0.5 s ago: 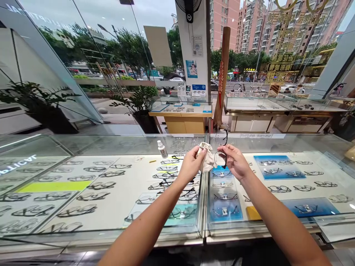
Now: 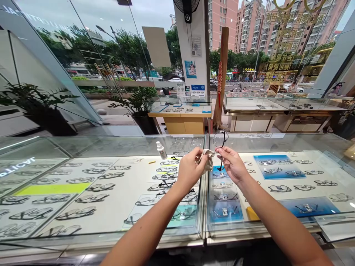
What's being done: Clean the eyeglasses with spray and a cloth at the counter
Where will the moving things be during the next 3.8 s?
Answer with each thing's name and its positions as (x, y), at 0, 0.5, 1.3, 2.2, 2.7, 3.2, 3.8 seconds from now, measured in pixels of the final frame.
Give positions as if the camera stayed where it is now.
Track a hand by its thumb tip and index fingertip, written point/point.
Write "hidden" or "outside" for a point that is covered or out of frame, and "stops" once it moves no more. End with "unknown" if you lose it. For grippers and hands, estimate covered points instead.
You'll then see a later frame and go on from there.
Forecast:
cream cleaning cloth: (207, 160) (207, 159) (215, 168) (215, 170) (216, 171) (214, 169) (214, 167)
left hand: (206, 154)/(203, 159) (205, 147)/(200, 154) (217, 159)/(215, 162) (215, 160)/(216, 169) (222, 169)/(220, 167) (218, 161)/(216, 160) (219, 162)/(219, 162)
right hand: (218, 149)/(218, 150) (216, 150)/(217, 153) (217, 151)/(219, 154) (218, 153)/(217, 153) (218, 152)/(218, 152) (214, 154)/(213, 157) (218, 150)/(216, 154)

